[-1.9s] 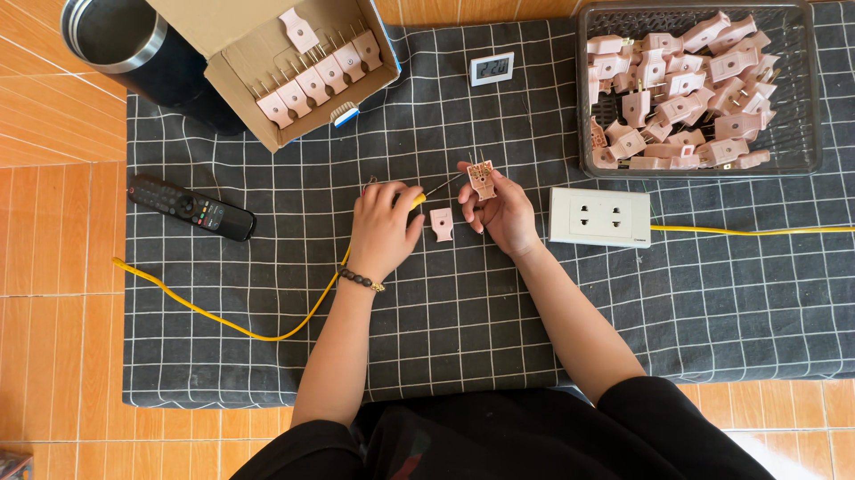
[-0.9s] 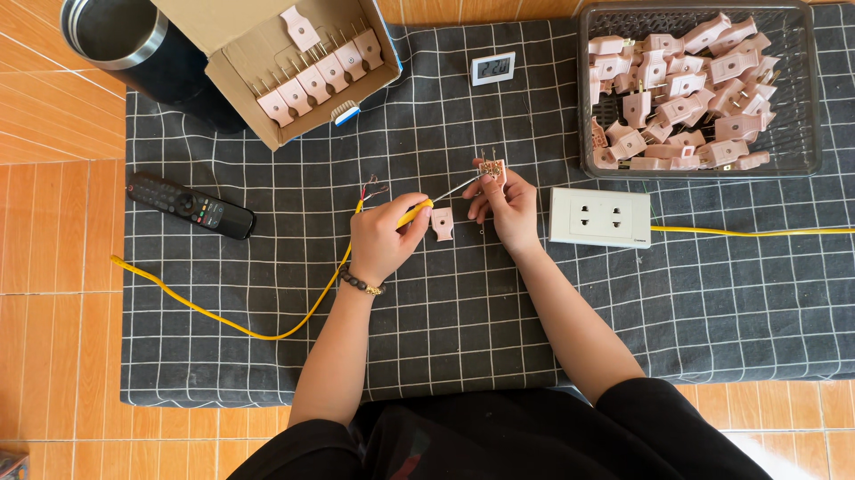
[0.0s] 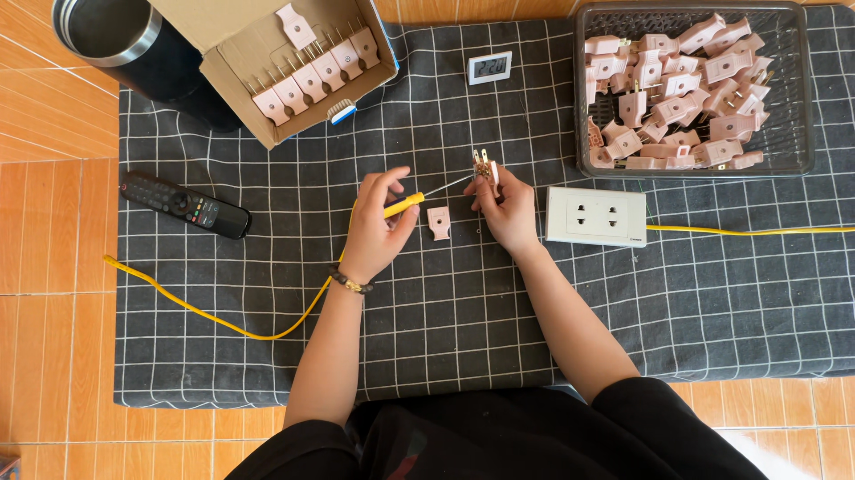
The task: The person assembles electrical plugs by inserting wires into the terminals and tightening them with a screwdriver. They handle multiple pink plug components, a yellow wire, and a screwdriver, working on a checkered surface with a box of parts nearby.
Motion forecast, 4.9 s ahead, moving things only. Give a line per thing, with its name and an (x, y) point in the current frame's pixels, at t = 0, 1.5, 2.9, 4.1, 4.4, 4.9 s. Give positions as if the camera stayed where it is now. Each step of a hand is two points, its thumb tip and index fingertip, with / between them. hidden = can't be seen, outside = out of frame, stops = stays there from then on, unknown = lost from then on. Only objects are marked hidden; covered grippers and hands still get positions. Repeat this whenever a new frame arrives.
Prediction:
left hand: (413, 205)/(405, 172) (401, 196)/(403, 196) (408, 194)/(409, 190) (414, 199)/(416, 197) (416, 201)/(418, 197) (413, 208)/(425, 198)
right hand: (480, 177)/(472, 181) (470, 179)/(464, 196) stops

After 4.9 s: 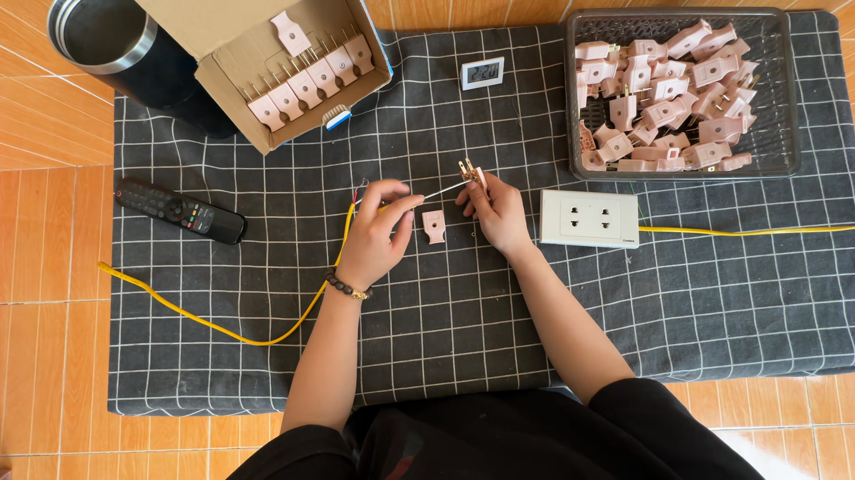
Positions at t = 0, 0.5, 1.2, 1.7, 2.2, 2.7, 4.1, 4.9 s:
pink plug half with ribbed interior: (480, 179) (477, 182) (482, 179) (475, 182) (481, 180) (474, 182) hidden (500, 161)
left hand: (409, 210)/(421, 200) (407, 206)/(412, 195) (413, 207)/(418, 190) (403, 199)/(405, 200) (416, 203)/(412, 187) (403, 198)/(407, 198) (443, 236)/(439, 211) (364, 203)/(354, 182)
right hand: (471, 179)/(462, 193) (467, 185)/(462, 203) (472, 180)/(467, 200) (468, 186)/(465, 198) (472, 182)/(469, 194) (466, 186)/(464, 189) (483, 171)/(482, 168) (494, 163)/(487, 157)

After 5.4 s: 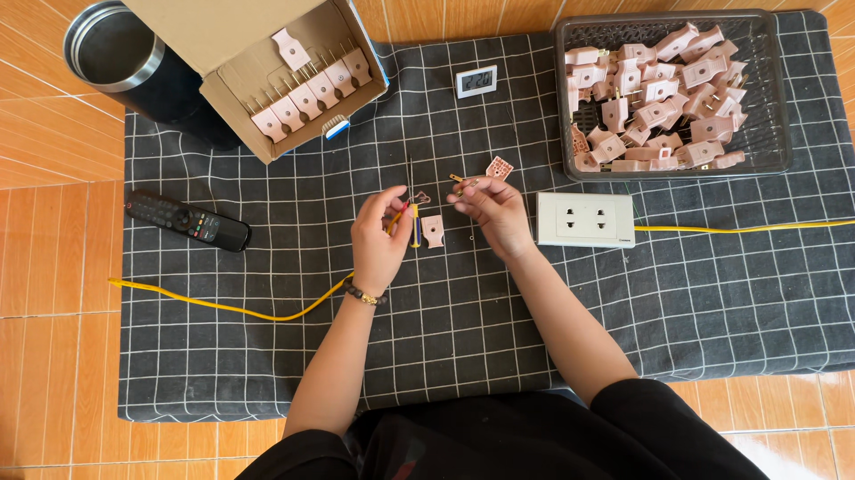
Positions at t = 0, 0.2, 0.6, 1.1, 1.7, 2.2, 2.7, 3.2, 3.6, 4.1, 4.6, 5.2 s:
brass plug pin: (458, 192) (448, 201) (446, 203) (440, 208) (439, 210) (442, 213) (441, 220) (439, 222) (437, 222) (441, 210) stops
left hand: (408, 209)/(403, 189) (413, 212)/(412, 193) (423, 217)/(419, 199) (425, 213)/(426, 207) (428, 216)/(429, 212) (427, 213)/(427, 209) (430, 217)/(431, 216) stops
right hand: (468, 186)/(465, 183) (458, 195)/(456, 191) (451, 200)/(450, 196) (446, 203)/(443, 200) (442, 209)/(438, 207) (438, 220)/(440, 212) (435, 228)/(438, 220) (433, 231)/(434, 224) (430, 230)/(431, 223) (445, 209)/(446, 206) (445, 208)/(445, 207) (453, 201)/(452, 203)

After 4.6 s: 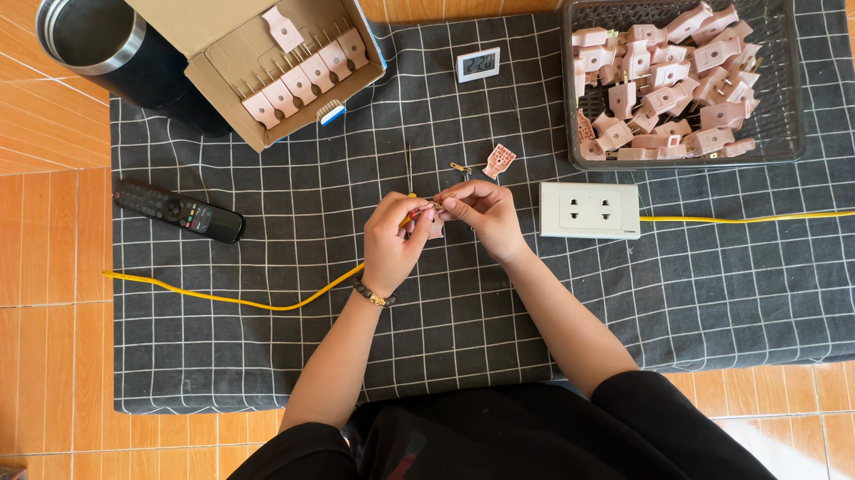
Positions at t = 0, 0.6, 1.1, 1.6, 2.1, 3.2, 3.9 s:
left hand: (429, 210)/(429, 207) (430, 209)/(430, 205) (430, 211)/(430, 202) (434, 216)/(441, 198) (432, 214)/(435, 203) (423, 221)/(412, 194) (404, 210)/(398, 186)

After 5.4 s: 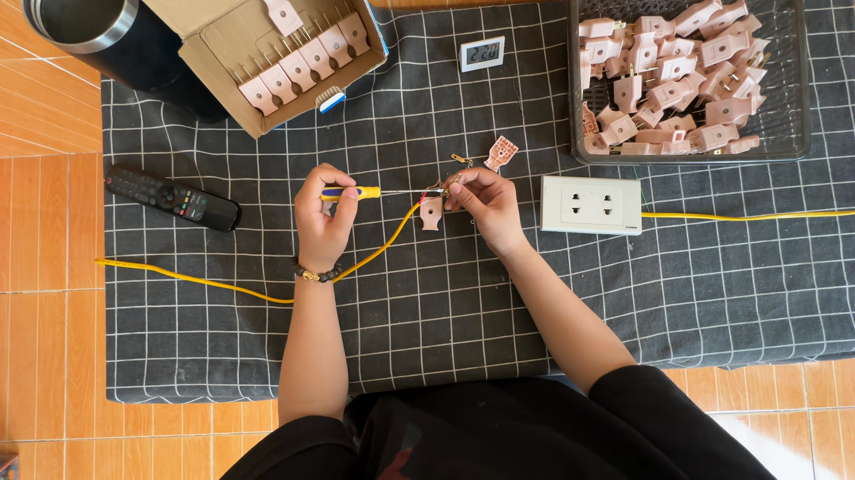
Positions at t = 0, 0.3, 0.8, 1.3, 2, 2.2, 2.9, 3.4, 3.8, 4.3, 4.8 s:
yellow-handled screwdriver: (374, 192) (382, 193) (388, 199) (390, 197) (390, 202) (394, 204) (380, 195) (381, 197) (403, 212) (411, 217) (394, 205)
yellow wire with stripped ends: (279, 300) (279, 293) (280, 293) (280, 289) (281, 291) (280, 292) (268, 315) stops
brass plug pin: (446, 191) (451, 186) (456, 186) (459, 183) (459, 185) (458, 186) (428, 203) (423, 212) (439, 233) (452, 222) (429, 221)
left hand: (353, 185)/(350, 185) (370, 188)/(371, 188) (378, 196)/(387, 187) (382, 198)/(394, 179) (382, 201)/(395, 185) (385, 203)/(400, 195) (399, 185)/(397, 196) (402, 187)/(406, 185) (421, 204)/(426, 200) (423, 213)/(428, 205) (412, 198)/(415, 196)
right hand: (452, 183)/(453, 184) (457, 179)/(456, 180) (454, 185)/(455, 183) (457, 183)/(459, 180) (457, 185)/(458, 184) (456, 186)/(457, 185) (432, 203)/(435, 196) (428, 215)/(431, 210) (430, 209)/(427, 197) (435, 203)/(434, 209) (461, 196)/(464, 184)

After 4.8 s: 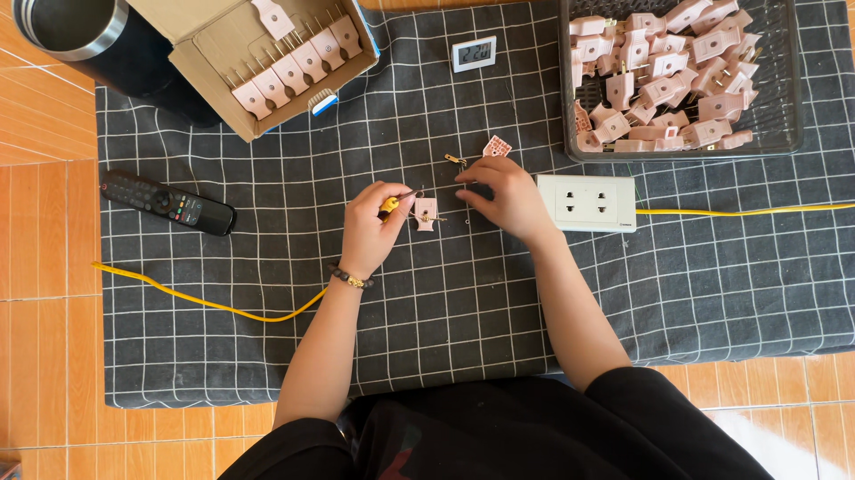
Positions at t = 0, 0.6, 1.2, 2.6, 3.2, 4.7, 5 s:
brass plug pin: (454, 159) (455, 161) (454, 173) (434, 188) (430, 196) (428, 204) (428, 203)
right hand: (458, 193)/(461, 181) (461, 178)/(463, 164) (467, 175)/(458, 171) (430, 194)/(426, 195) stops

